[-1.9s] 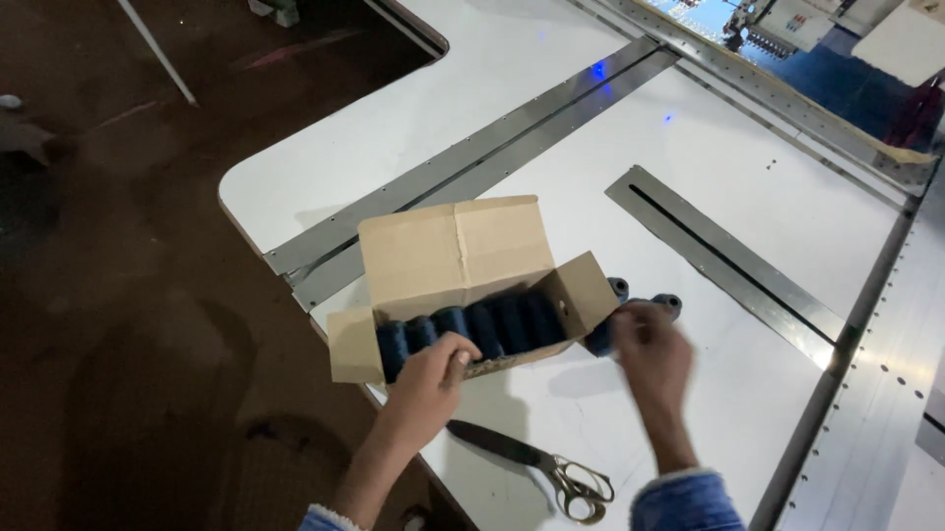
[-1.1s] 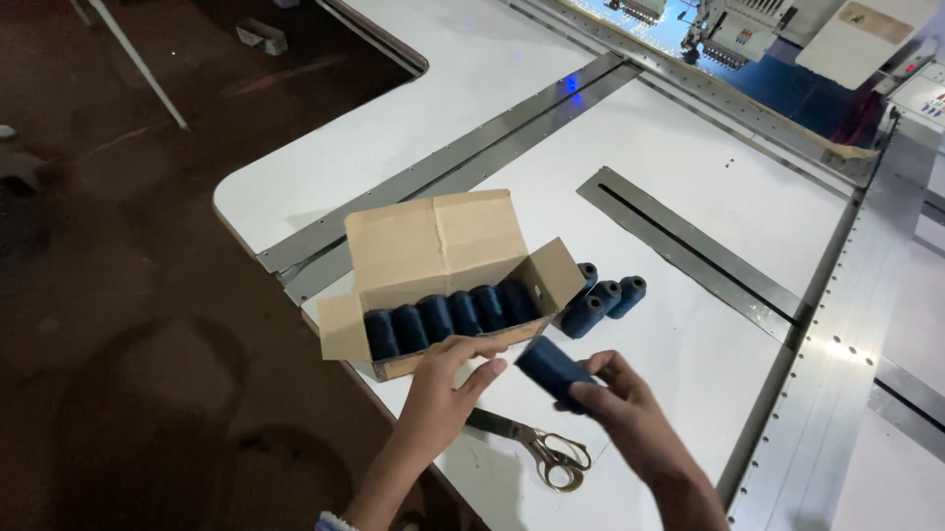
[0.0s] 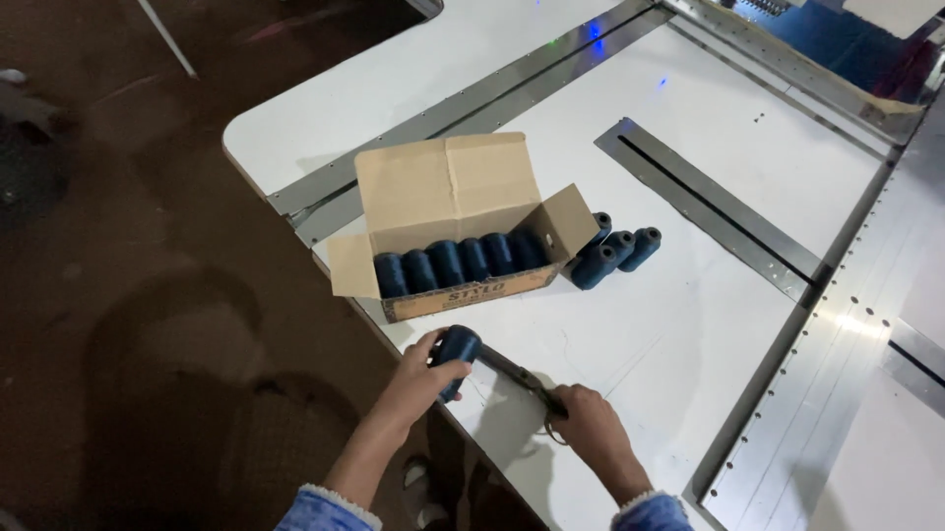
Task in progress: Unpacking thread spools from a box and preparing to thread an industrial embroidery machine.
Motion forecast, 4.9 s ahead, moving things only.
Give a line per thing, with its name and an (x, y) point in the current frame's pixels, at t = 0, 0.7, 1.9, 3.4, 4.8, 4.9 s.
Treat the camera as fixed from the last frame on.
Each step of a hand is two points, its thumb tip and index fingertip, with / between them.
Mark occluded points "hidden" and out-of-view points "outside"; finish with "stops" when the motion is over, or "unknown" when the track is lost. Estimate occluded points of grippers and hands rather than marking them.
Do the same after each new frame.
large scissors with brass handles: (532, 383) (510, 384) (484, 381) (438, 351) stops
dark blue thread spool: (453, 358) (416, 324) (433, 327) (455, 312) (457, 329) (461, 324)
left hand: (467, 363)/(458, 337) (429, 320)/(406, 315) (457, 334)/(396, 288) (442, 305)/(435, 293) (408, 283)/(404, 302) (428, 292)/(423, 308)
right hand: (555, 419)/(554, 406) (519, 403)/(529, 439) (502, 389)/(505, 436) (493, 336)/(493, 294) (494, 362)/(492, 302) (497, 355)/(493, 297)

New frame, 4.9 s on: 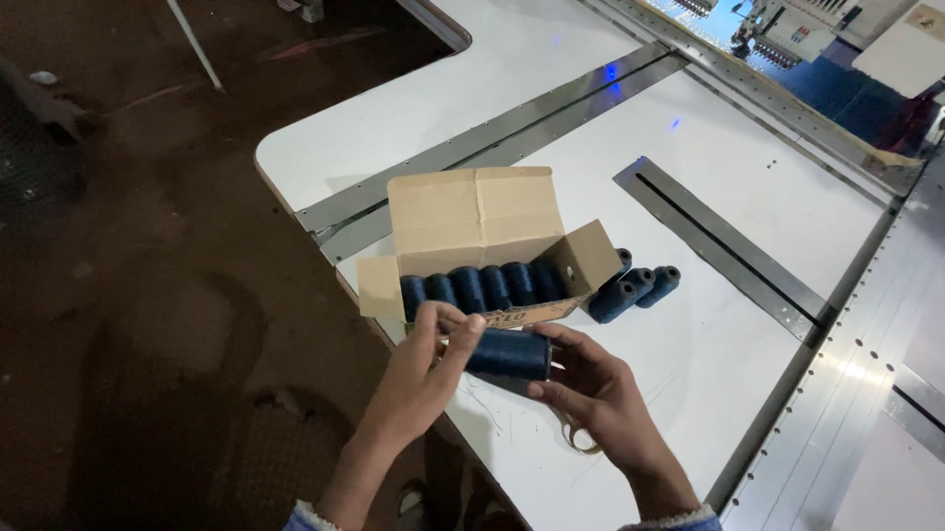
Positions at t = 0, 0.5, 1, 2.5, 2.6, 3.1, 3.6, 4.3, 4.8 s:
dark blue thread spool: (502, 354) (506, 341) (508, 338) (481, 308) (476, 311) (403, 248) (440, 269) (415, 284) (416, 288)
left hand: (475, 322)/(463, 336) (493, 344)/(482, 316) (487, 345)/(474, 298) (442, 301)/(466, 316) (440, 303)/(461, 314) (392, 258)/(387, 248) (452, 287)/(429, 263) (384, 292)/(363, 287) (389, 301)/(361, 283)
right hand: (535, 386)/(532, 329) (546, 370)/(545, 326) (540, 373)/(546, 320) (519, 411)/(523, 407) (516, 416)/(520, 414) (514, 351)/(517, 352) (446, 253)/(439, 260) (441, 293)/(423, 288) (490, 292)/(479, 285)

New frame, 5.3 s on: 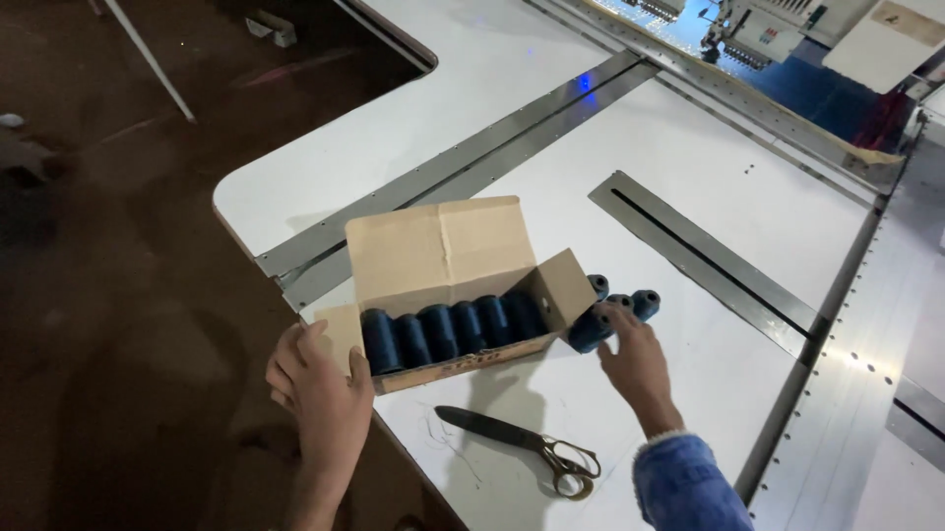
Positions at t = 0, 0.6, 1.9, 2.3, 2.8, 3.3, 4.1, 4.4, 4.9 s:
large scissors with brass handles: (537, 442) (537, 442) (530, 476) (526, 478) (514, 480) (512, 474) (507, 466) (514, 461) (505, 463)
dark blue thread spool: (591, 327) (554, 392) (427, 393) (415, 377) (435, 389) (444, 398) (445, 406) (444, 405) (440, 395)
left hand: (361, 358)/(319, 325) (476, 410)/(457, 369) (438, 427)/(407, 396) (421, 408)/(399, 378) (451, 436)/(421, 385) (465, 454)/(436, 398) (469, 462)/(441, 406) (463, 454)/(438, 402) (458, 439)/(432, 385)
right hand: (602, 345)/(598, 304) (572, 406)/(567, 355) (538, 517)/(538, 530) (538, 487)/outside (536, 485)/(523, 530) (532, 489)/(527, 527) (509, 490)/(522, 528) (515, 481)/(528, 529) (516, 476)/(521, 525)

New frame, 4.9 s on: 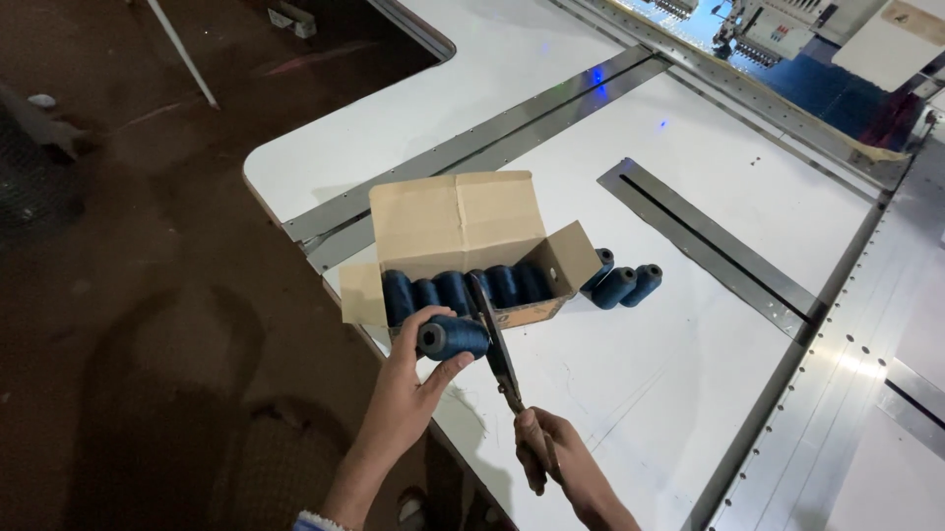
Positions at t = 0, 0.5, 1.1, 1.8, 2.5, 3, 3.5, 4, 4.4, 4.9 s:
large scissors with brass handles: (511, 389) (507, 383) (535, 405) (529, 403) (529, 403) hidden hidden hidden hidden hidden
dark blue thread spool: (453, 339) (448, 332) (431, 323) (471, 352) (493, 428) hidden hidden hidden hidden hidden
left hand: (471, 354)/(450, 312) (463, 347)/(443, 308) (437, 332)/(423, 300) (473, 370)/(468, 329) (495, 423)/(493, 404) (391, 323)/(379, 284) (118, 96)/(107, 66) (143, 28)/(135, 13) outside outside
right hand: (521, 399)/(523, 447) (507, 401)/(517, 442) (564, 440)/(569, 420) (510, 361)/(507, 377) (551, 380)/(560, 388) (448, 297)/(463, 273) (218, 124)/(239, 101) outside outside outside

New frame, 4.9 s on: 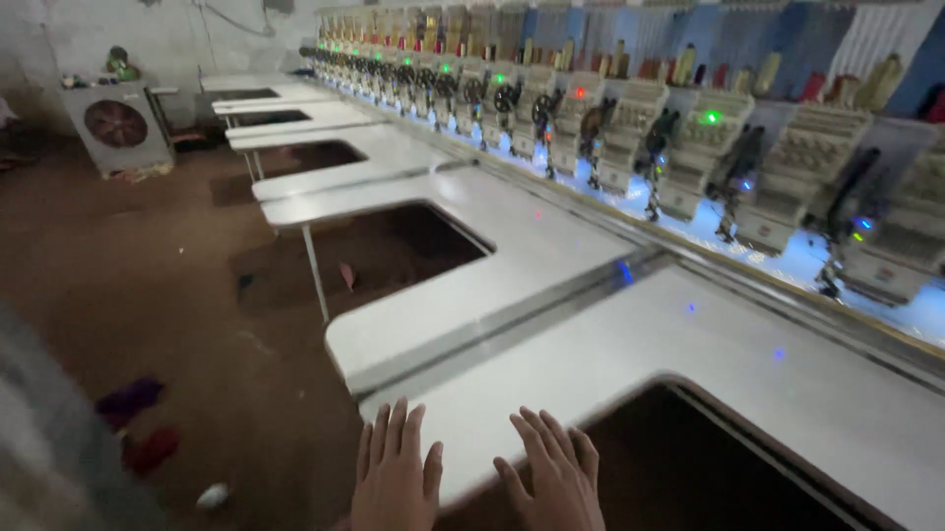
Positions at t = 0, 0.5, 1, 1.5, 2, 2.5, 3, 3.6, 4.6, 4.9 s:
left hand: (436, 440)/(414, 402) (371, 250)/(363, 232) (365, 201)/(365, 194) (411, 154)/(416, 148) (417, 121)/(423, 119) (528, 131)/(529, 129) (587, 142)/(590, 141) (597, 146)/(600, 148) stops
right hand: (503, 459)/(520, 410) (404, 255)/(422, 237) (390, 209)/(408, 201) (422, 169)/(439, 168) (427, 149)/(439, 146) (537, 150)/(540, 144) (599, 136)/(601, 134) (591, 163)/(602, 151) (594, 153)/(595, 152) (604, 147)/(606, 150)

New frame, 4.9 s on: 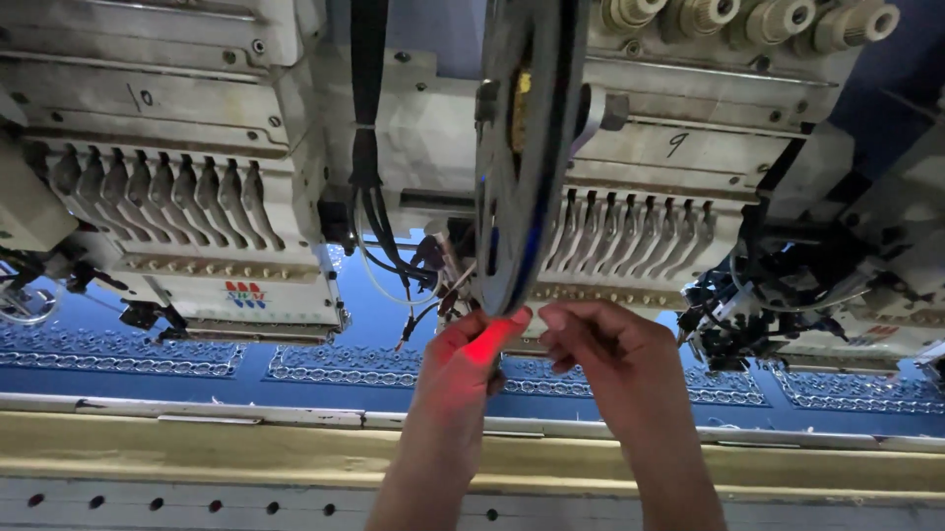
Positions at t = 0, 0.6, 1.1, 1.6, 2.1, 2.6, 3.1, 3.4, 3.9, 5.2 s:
left hand: (511, 318)/(518, 330) (510, 316)/(529, 356) (512, 315)/(528, 321) (504, 313)/(512, 326) (513, 310)/(525, 318) (513, 401)/(496, 416) (496, 368)/(489, 383) (484, 358)/(488, 379) (527, 365)/(529, 370) (524, 367)/(528, 377)
right hand: (560, 321)/(550, 314) (551, 322)/(547, 319) (552, 314)/(553, 299) (554, 307)/(566, 286) (543, 307)/(552, 287) (525, 422)/(503, 376) (525, 365)/(527, 357) (538, 352)/(543, 347) stops

